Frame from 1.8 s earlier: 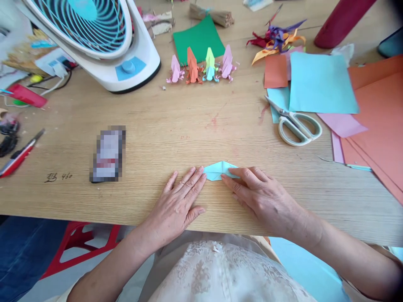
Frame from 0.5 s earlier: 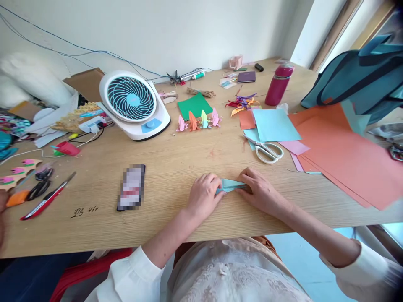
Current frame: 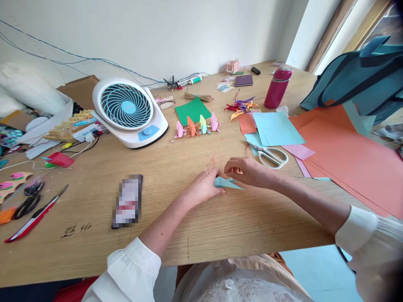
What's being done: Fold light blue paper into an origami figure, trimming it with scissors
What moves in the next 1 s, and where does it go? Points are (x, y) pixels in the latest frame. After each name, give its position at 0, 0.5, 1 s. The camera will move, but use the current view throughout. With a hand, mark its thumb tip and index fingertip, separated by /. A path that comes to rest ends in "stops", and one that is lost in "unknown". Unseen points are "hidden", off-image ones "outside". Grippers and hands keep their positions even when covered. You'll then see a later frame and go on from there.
light blue folded origami paper: (225, 183) (218, 171) (219, 174)
left hand: (224, 191)/(222, 182) (222, 167)/(217, 164) (225, 172)/(221, 172)

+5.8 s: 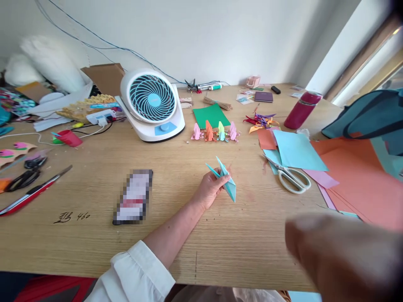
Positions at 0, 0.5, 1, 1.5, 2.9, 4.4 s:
light blue folded origami paper: (227, 182) (227, 182) (229, 186) (230, 183) (229, 190) (254, 201)
left hand: (232, 176)/(225, 177) (232, 175)/(226, 177) (236, 178)/(229, 180) (235, 178)/(229, 180) (225, 166)/(226, 176) (242, 202)/(249, 206)

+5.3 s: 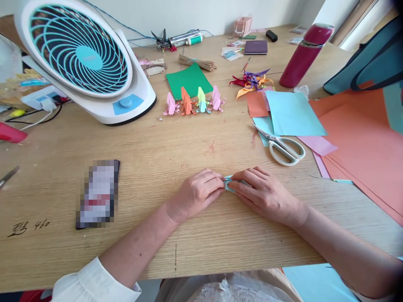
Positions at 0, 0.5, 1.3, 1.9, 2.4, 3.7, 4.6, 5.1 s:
left hand: (224, 189)/(225, 191) (224, 191)/(225, 193) (213, 189)/(216, 189) (219, 188)/(216, 194) (222, 189)/(221, 194) (216, 186)/(214, 189) (209, 184)/(208, 188) (215, 186)/(215, 187)
right hand: (237, 189)/(229, 187) (236, 194)/(232, 194) (237, 195)/(232, 197) (238, 192)/(232, 196) (234, 194)/(234, 195) (235, 188)/(233, 191) (235, 184)/(233, 186) (236, 184)/(235, 187)

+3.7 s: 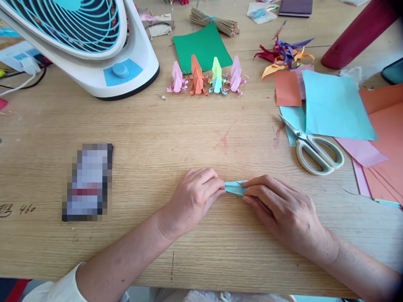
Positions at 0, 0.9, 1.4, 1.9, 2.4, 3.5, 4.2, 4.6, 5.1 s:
left hand: (226, 190)/(223, 192) (217, 186)/(216, 191) (225, 189)/(224, 190) (229, 189)/(225, 191) (220, 185)/(219, 190) (229, 189)/(222, 184) (233, 183)/(227, 183) (235, 185)/(226, 184) (228, 185)/(223, 184)
right hand: (250, 197)/(247, 199) (250, 190)/(248, 193) (251, 190)/(250, 194) (249, 189)/(247, 193) (249, 189)/(249, 191) stops

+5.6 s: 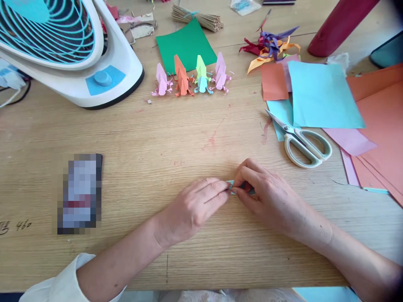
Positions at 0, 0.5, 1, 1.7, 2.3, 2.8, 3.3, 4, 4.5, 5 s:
light blue folded origami paper: (232, 186) (237, 187) (240, 186) (239, 185) (240, 185) (239, 186) (244, 186) (241, 185) stops
left hand: (221, 200)/(234, 196) (218, 209)/(233, 200) (238, 192)/(236, 194) (234, 189)/(234, 194) (235, 187)/(237, 190) (235, 188)/(238, 192) (233, 202)/(239, 191) (226, 214)/(239, 192) (232, 221)/(238, 192) (234, 227)/(239, 193)
right hand: (239, 188)/(240, 191) (252, 195)/(249, 199) (251, 194)/(245, 199) (250, 193)/(245, 197) (249, 193)/(247, 197) (250, 192)/(243, 187) (260, 190)/(249, 190) (261, 217)/(243, 199) (263, 219)/(242, 204) (266, 225)/(251, 215)

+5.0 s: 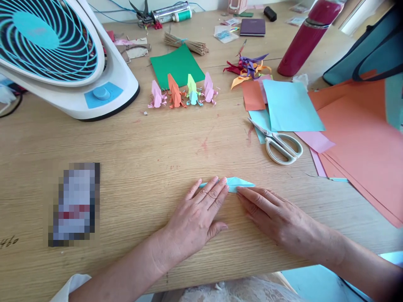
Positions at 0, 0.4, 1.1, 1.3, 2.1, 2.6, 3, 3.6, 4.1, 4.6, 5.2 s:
light blue folded origami paper: (231, 185) (230, 185) (225, 185) (224, 187) (218, 185) (218, 185) (219, 185) (222, 185) (234, 184) (226, 187) (223, 186)
left hand: (228, 222)/(230, 190) (229, 225)/(229, 190) (228, 226)/(229, 190) (230, 230)/(227, 184) (213, 216)/(217, 189) (216, 223)/(215, 187) (208, 221)/(204, 184) (222, 219)/(220, 186) (222, 187)/(221, 182) (216, 189)/(226, 180) (217, 187)/(223, 154)
right hand: (255, 215)/(242, 209) (244, 199)/(231, 185) (231, 203)/(224, 183) (233, 209)/(225, 182) (231, 208)/(224, 189) (233, 208)/(223, 193) (232, 208)/(224, 193) (231, 207)/(222, 190) (248, 190)/(237, 177) (230, 188)/(231, 189) (221, 187)/(226, 188)

